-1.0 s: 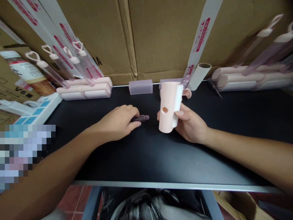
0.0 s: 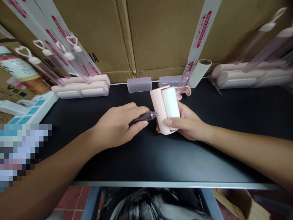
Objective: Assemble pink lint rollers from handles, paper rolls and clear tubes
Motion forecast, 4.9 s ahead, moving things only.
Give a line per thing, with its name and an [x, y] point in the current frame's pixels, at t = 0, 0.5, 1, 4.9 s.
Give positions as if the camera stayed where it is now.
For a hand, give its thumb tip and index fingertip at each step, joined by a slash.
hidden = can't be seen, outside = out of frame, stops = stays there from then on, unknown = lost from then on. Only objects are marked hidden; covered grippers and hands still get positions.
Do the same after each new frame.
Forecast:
pink lint roller head with white roll: [165, 110] [165, 111] [164, 112] [141, 81]
clear handle with heart loop: [142, 117] [143, 116] [142, 117] [124, 98]
translucent purple roller cover: [139, 84] [139, 84] [139, 84] [140, 72]
left hand: [144, 122]/[148, 116] [144, 122]/[146, 116] [145, 121]/[146, 115] [134, 101]/[132, 95]
right hand: [163, 122]/[157, 108] [158, 127]/[159, 109] [163, 122]/[157, 110] [124, 68]/[111, 18]

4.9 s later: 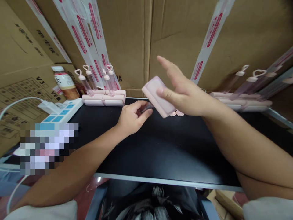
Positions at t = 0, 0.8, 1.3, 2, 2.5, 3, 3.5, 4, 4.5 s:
pink lint roller head with white roll: [158, 98] [229, 120] [245, 116] [260, 112] stops
clear handle with heart loop: [145, 109] [270, 92] [277, 96] [282, 98] stops
translucent purple roller cover: [161, 94] [225, 125] [242, 121] [260, 116] stops
clear purple handle tube: [188, 102] [188, 102] [188, 102] [188, 102] [188, 102] [168, 128] [155, 122] [156, 124] [156, 129]
pink heart loop cap: hidden [174, 109] [174, 109] [174, 109] [174, 109] [174, 109] [172, 110] [169, 120] [167, 128]
left hand: [152, 112]/[150, 107] [158, 125]/[160, 127] [158, 122]/[159, 124] [161, 125]/[160, 128] [159, 124]/[158, 128] [164, 132]/[173, 126] [160, 127]/[155, 124] [161, 129]/[156, 126] [161, 134]/[155, 130]
right hand: [156, 92]/[150, 67] [239, 110]/[240, 109] unknown

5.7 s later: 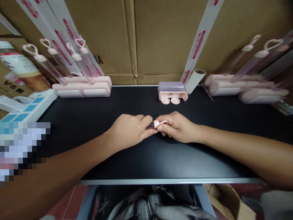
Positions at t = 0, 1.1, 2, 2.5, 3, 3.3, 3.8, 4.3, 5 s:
clear purple handle tube: [147, 125] [133, 115] [120, 116] stops
pink heart loop cap: [159, 123] hidden [109, 117] stops
round pink end cap: [166, 101] [165, 101] [151, 113] [145, 103] [150, 109] [154, 112] [157, 104] [153, 116] hidden
round pink end cap: [175, 101] [175, 101] [175, 101] [175, 101] [175, 101] [175, 101] [175, 101] [175, 101] [168, 110]
white paper roll: [194, 81] [194, 81] [194, 81] [194, 78] [163, 111] [163, 115] [163, 109] [161, 118] [137, 98]
left hand: [154, 130]/[145, 124] [139, 119]/[140, 110] [152, 119]/[153, 109] [147, 109]/[145, 97] [153, 116]/[150, 102] [157, 121]/[150, 107] [158, 124]/[139, 84] [159, 127]/[158, 109] [121, 83]/[126, 93]
right hand: [154, 129]/[157, 132] [164, 108]/[161, 109] [170, 94]/[173, 87] [190, 75]/[197, 69] [156, 121]/[153, 107] [155, 125]/[152, 109] [156, 120]/[154, 108] [154, 130]/[154, 105] [168, 106]/[168, 104]

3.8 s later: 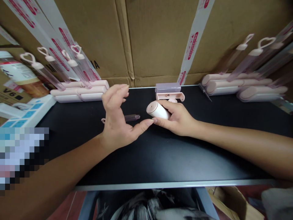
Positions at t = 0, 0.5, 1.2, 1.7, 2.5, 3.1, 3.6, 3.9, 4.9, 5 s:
round pink end cap: [152, 107] [148, 119] hidden hidden hidden hidden hidden hidden hidden hidden
round pink end cap: [173, 101] [173, 101] [166, 112] [162, 117] [173, 106] [170, 108] [156, 92] [151, 87] [148, 93] [151, 100]
white paper roll: [159, 111] [157, 121] [132, 101] [131, 97] [151, 106] [155, 110] [147, 102] [141, 96] [135, 95] [138, 99]
pink roller frame: [170, 96] [170, 96] [170, 96] [170, 96] [170, 96] [170, 96] [170, 96] [170, 96] [178, 116] [178, 119]
left hand: [154, 126]/[132, 88] [155, 129]/[153, 111] [116, 87]/[121, 97] [114, 83]/[118, 98] [136, 93]/[139, 110] [140, 102]/[145, 120] [132, 101]/[143, 114] [125, 96]/[137, 108] [119, 82]/[128, 99] [123, 85]/[129, 102]
right hand: [152, 123]/[150, 111] [151, 133]/[150, 107] [165, 108]/[166, 105] [163, 120]/[162, 119] [167, 121]/[173, 117] [164, 132]/[170, 117] unknown

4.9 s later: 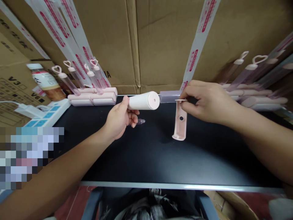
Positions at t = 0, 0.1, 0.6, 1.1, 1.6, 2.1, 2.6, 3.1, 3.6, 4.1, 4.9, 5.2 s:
clear purple handle tube: [139, 122] [139, 122] [139, 122] [139, 122] [139, 122] [139, 122] [139, 122] [139, 122] [139, 122] [143, 122] [148, 122] [148, 124]
round pink end cap: [154, 100] [157, 106] [165, 145] [163, 151] hidden hidden hidden hidden hidden hidden hidden hidden
white paper roll: [143, 101] [145, 105] [156, 129] [155, 133] [157, 138] [159, 134] [160, 137] [163, 135] [152, 122] [172, 115] [168, 120] [166, 122]
pink roller frame: [180, 121] [180, 124] [178, 134] [178, 139] [173, 143] [172, 138] [173, 142] [171, 137] [163, 118] [162, 115] [160, 121] [157, 123]
left hand: [129, 91]/[136, 105] [133, 93]/[137, 107] [150, 110]/[153, 114] [151, 114]/[154, 116] [156, 120]/[155, 118] [168, 136]/[158, 117] [166, 141]/[158, 119] [167, 145]/[160, 109] [159, 126]/[149, 100] [145, 119]/[144, 114] [153, 126]/[149, 125] [152, 128]/[147, 127]
right hand: [182, 102]/[181, 104] [180, 104]/[183, 106] [169, 116]/[170, 111] [163, 119]/[169, 118] [157, 121]/[165, 119] [165, 115]/[164, 117] [167, 116]/[167, 119] [171, 123]/[166, 124] [164, 112]/[157, 114] [165, 123]/[159, 118] [161, 126]/[157, 115] [157, 129]/[156, 115]

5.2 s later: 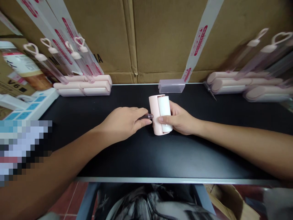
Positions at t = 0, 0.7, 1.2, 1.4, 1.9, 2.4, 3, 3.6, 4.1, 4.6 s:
clear purple handle tube: [146, 116] [146, 117] [140, 112] [139, 111] [134, 107] [140, 109] [141, 111] [284, 60] [276, 66] [268, 72]
white paper roll: [165, 114] [163, 115] [158, 110] [156, 108] [152, 100] [156, 105] [151, 100] [231, 90] [234, 94] [237, 98]
pink roller frame: [156, 115] [153, 116] [149, 112] [147, 110] [143, 104] [148, 108] [150, 107] [232, 84] [235, 88] [237, 91]
translucent purple roller cover: [172, 86] [172, 86] [169, 86] [169, 93] [163, 95] [158, 104] [155, 97] [227, 94] [231, 97] [236, 101]
left hand: [150, 120]/[144, 119] [150, 122]/[143, 120] [146, 116]/[140, 117] [145, 114]/[139, 115] [142, 107]/[136, 111] [146, 111]/[140, 114] [144, 114]/[140, 101] [137, 107]/[138, 102] [127, 96]/[128, 94] [86, 58]/[74, 65]
right hand: [155, 121]/[155, 107] [153, 120]/[154, 108] [171, 93]/[170, 80] [170, 95]/[168, 82] [162, 97]/[160, 88] [157, 107]/[155, 92] [152, 118]/[137, 108] [247, 82]/[253, 82] unknown

